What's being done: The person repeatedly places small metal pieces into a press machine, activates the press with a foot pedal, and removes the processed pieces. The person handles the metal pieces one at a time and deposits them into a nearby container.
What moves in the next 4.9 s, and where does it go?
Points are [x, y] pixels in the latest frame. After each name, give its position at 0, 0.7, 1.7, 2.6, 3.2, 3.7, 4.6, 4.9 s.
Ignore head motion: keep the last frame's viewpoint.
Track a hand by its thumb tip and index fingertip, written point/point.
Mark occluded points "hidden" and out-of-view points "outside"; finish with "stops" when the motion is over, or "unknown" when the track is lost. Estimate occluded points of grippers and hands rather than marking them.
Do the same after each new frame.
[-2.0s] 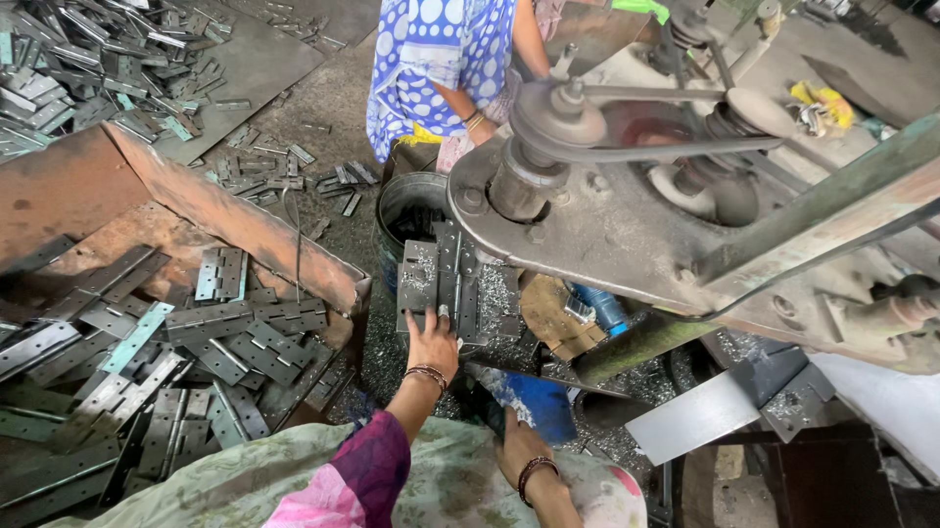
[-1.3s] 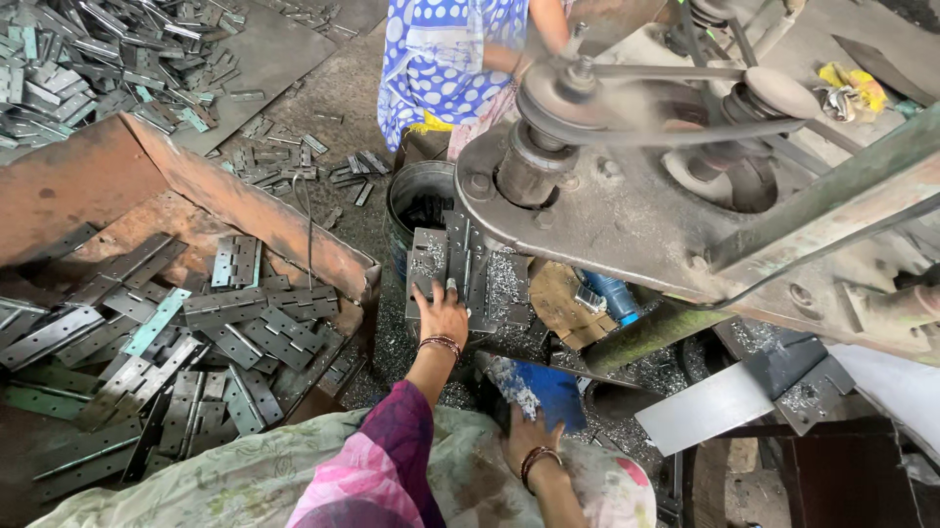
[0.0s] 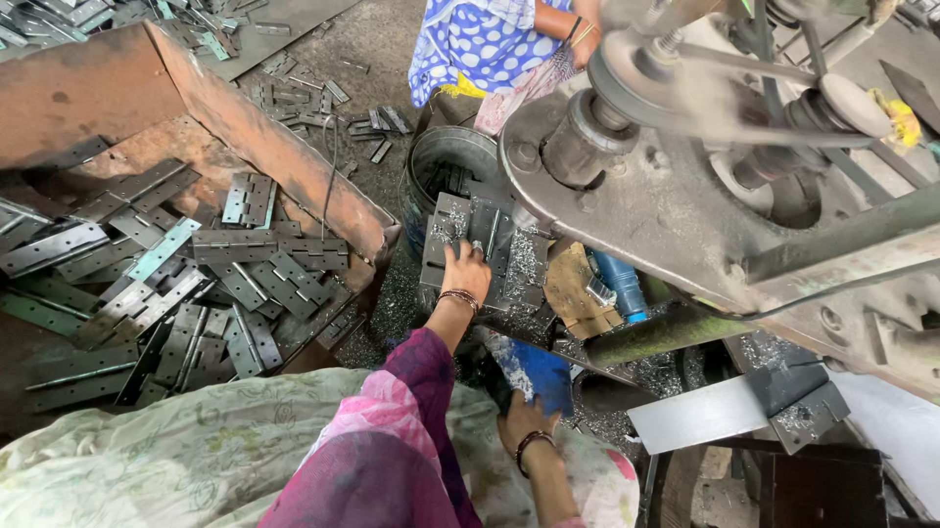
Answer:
steel butt hinge: [492, 238] [494, 235] [493, 216] [491, 218] [484, 277] [492, 296] [491, 263] [492, 259]
lever handle with dark grip: [495, 381] [486, 387] [493, 380] [497, 381] [496, 383] [517, 402] [504, 379] [488, 385]
left hand: [482, 275]/[479, 267] [482, 277]/[475, 267] [482, 259]/[481, 248] [475, 265]/[474, 253] [457, 320]/[461, 307] [467, 288]/[466, 279] [475, 303]/[471, 294] [478, 298]/[473, 290]
right hand: [502, 419]/[517, 404] [498, 425]/[511, 408] [502, 421]/[519, 401] [504, 419]/[522, 399] [504, 416]/[520, 398] [524, 318]/[536, 310] [504, 411]/[529, 398] [490, 422]/[508, 401]

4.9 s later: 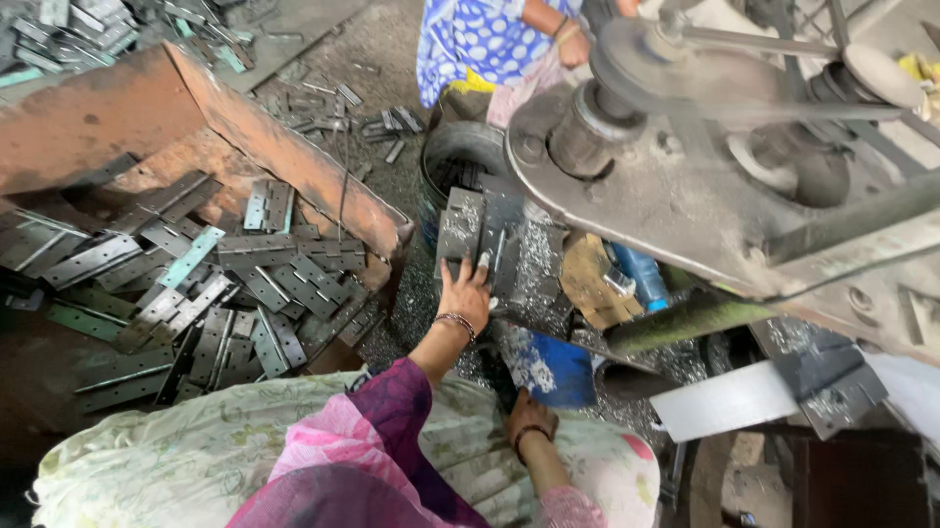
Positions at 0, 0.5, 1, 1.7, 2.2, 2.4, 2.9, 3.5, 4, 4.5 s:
steel butt hinge: [499, 255] [497, 246] [500, 231] [502, 210] [503, 214] [501, 216] [499, 213] [502, 211] stops
lever handle with dark grip: [501, 381] [496, 389] [500, 388] [502, 380] [504, 386] [503, 386] [510, 379] [508, 377] [501, 377] [531, 373]
left hand: [487, 295]/[481, 287] [486, 290]/[483, 277] [491, 283]/[487, 273] [486, 261]/[482, 251] [494, 261]/[488, 253] [492, 263]/[487, 255] [496, 259]/[491, 252] [491, 262]/[487, 250] [484, 269]/[480, 258] [351, 294]/[333, 293]
right hand: [503, 417]/[520, 396] [500, 422]/[525, 397] [506, 424]/[529, 396] [501, 413]/[524, 392] [510, 420]/[530, 394] [512, 421]/[527, 400] [521, 418]/[535, 392] [519, 414]/[533, 395] [514, 415]/[526, 383] [543, 406]/[549, 376]

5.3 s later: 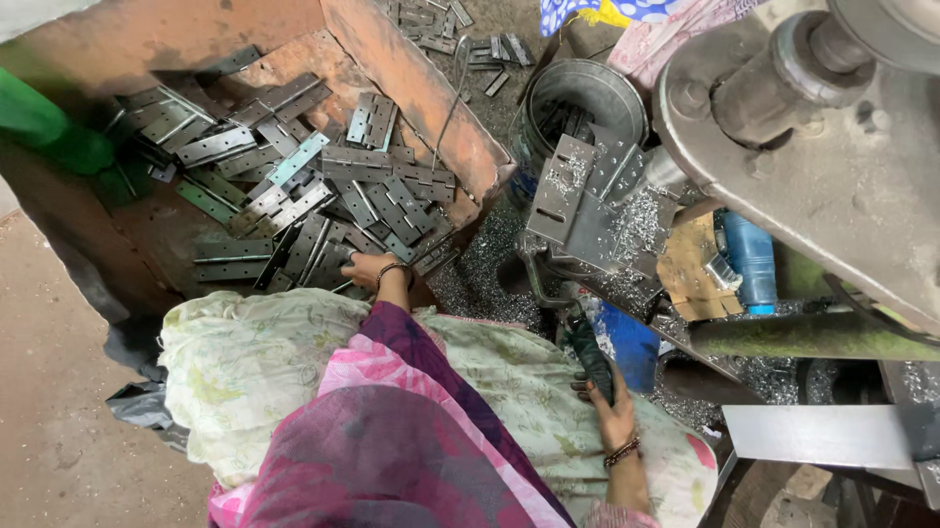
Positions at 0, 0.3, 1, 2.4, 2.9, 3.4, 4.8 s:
steel butt hinge: hidden hidden [361, 245] [593, 212] [598, 218] [594, 197] [589, 198]
lever handle with dark grip: [587, 352] [584, 356] [578, 349] [579, 340] [567, 352] [559, 346] [557, 353]
left hand: [375, 260]/[363, 259] [365, 252]/[362, 258] [384, 244]/[358, 246] [568, 260]/[565, 250] [575, 257]/[568, 249] [574, 247]/[569, 238] [589, 253]/[586, 246]
right hand: [590, 387]/[607, 360] [586, 386]/[602, 359] [580, 384]/[595, 355] [583, 378]/[602, 363] [567, 386]/[590, 376] [557, 393]/[578, 386] [563, 386]/[581, 380]

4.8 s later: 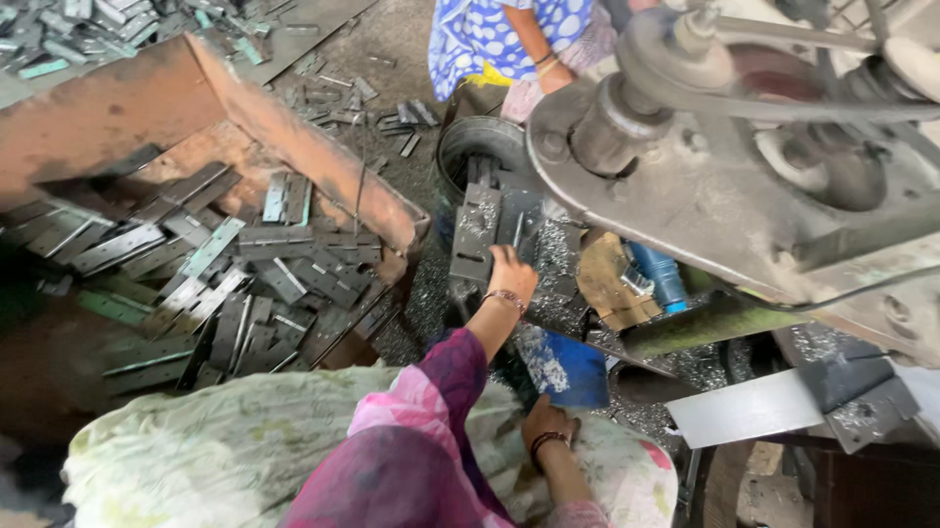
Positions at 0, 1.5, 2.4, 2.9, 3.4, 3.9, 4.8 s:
steel butt hinge: [517, 230] [524, 230] [528, 212] [527, 211] [519, 261] [522, 269] [529, 263]
lever handle with dark grip: [519, 380] [534, 366] [527, 381] [523, 375] [529, 372] [542, 375] [535, 371]
left hand: [527, 280]/[524, 273] [511, 281]/[503, 275] [513, 250]/[507, 241] [508, 251]/[505, 237] [491, 312]/[492, 298] [496, 265]/[489, 258] [506, 313]/[505, 290]
right hand: [530, 412]/[546, 402] [538, 403]/[557, 391] [535, 416]/[548, 407] [532, 412]/[549, 399] [538, 405]/[556, 394] [546, 356]/[563, 346] [524, 323]/[526, 296]

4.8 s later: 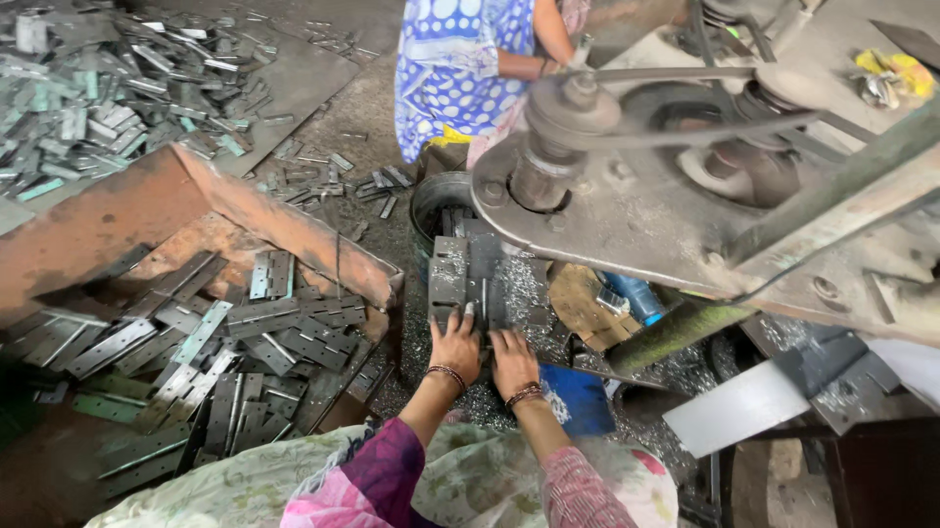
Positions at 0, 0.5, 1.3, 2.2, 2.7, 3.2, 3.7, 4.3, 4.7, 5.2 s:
steel butt hinge: [486, 296] [474, 286] [475, 282] [473, 274] [480, 261] [479, 243] stops
steel butt hinge: hidden hidden hidden hidden hidden hidden hidden [318, 334] [316, 296] [480, 310]
lever handle with dark grip: [513, 399] [509, 397] [512, 393] [500, 408] [500, 419] [508, 417] [525, 403] [524, 402] [515, 403] [512, 405]
left hand: [474, 347]/[471, 326] [462, 323]/[459, 316] [473, 323]/[467, 314] [470, 312]/[467, 299] [478, 307]/[474, 298] [478, 289]/[475, 278] [365, 311]/[352, 303] [340, 343]/[311, 358] [335, 304]/[288, 294] [494, 373]/[503, 363]
right hand: [495, 354]/[491, 328] [515, 424]/[537, 413] [521, 426]/[538, 414] [513, 442]/[524, 432] [505, 448]/[525, 436] [517, 447]/[539, 439] [533, 435]/[556, 426] [534, 437]/[556, 430] [527, 438]/[547, 428] [526, 440]/[545, 427]

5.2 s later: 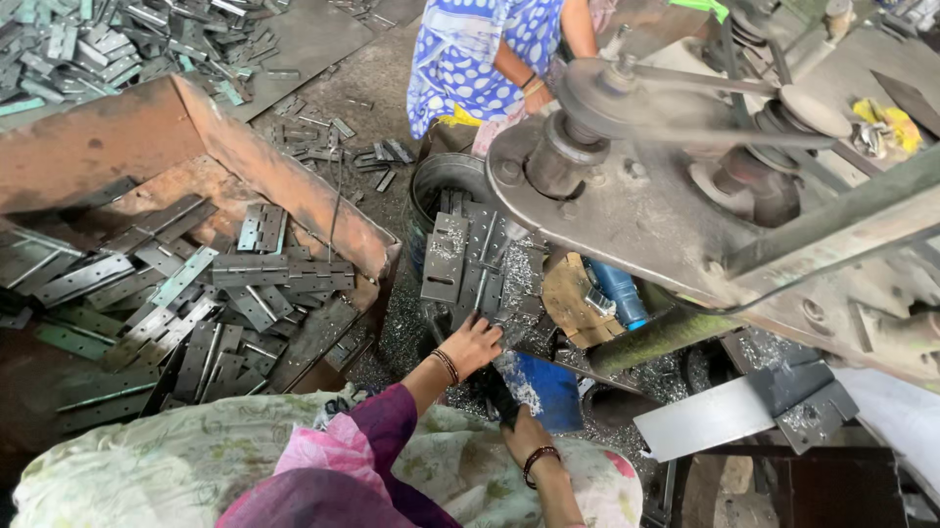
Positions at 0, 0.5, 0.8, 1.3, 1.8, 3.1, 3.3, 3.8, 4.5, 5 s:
steel butt hinge: [479, 295] [485, 270] [485, 270] [483, 254] [482, 253] [488, 240] [493, 231] [489, 237] [488, 290] [511, 293]
lever handle with dark grip: [495, 392] [501, 382] [484, 399] [493, 392] [497, 377] [499, 388] [490, 398] [495, 390] [500, 398] [504, 410]
left hand: [483, 357]/[493, 349] [482, 319]/[476, 314] [481, 314]/[478, 310] [483, 297]/[472, 288] [480, 303]/[473, 295] [480, 275]/[478, 267] [484, 265]/[483, 257] [473, 276]/[473, 266] [467, 308]/[467, 299] [461, 298]/[461, 285]
right hand: [504, 427]/[523, 417] [511, 415]/[531, 405] [503, 434]/[511, 423] [503, 427]/[523, 419] [508, 414]/[529, 407] [507, 424]/[528, 418] [498, 437]/[515, 426] [501, 428]/[522, 420] [510, 398]/[530, 386] [536, 312]/[543, 306]

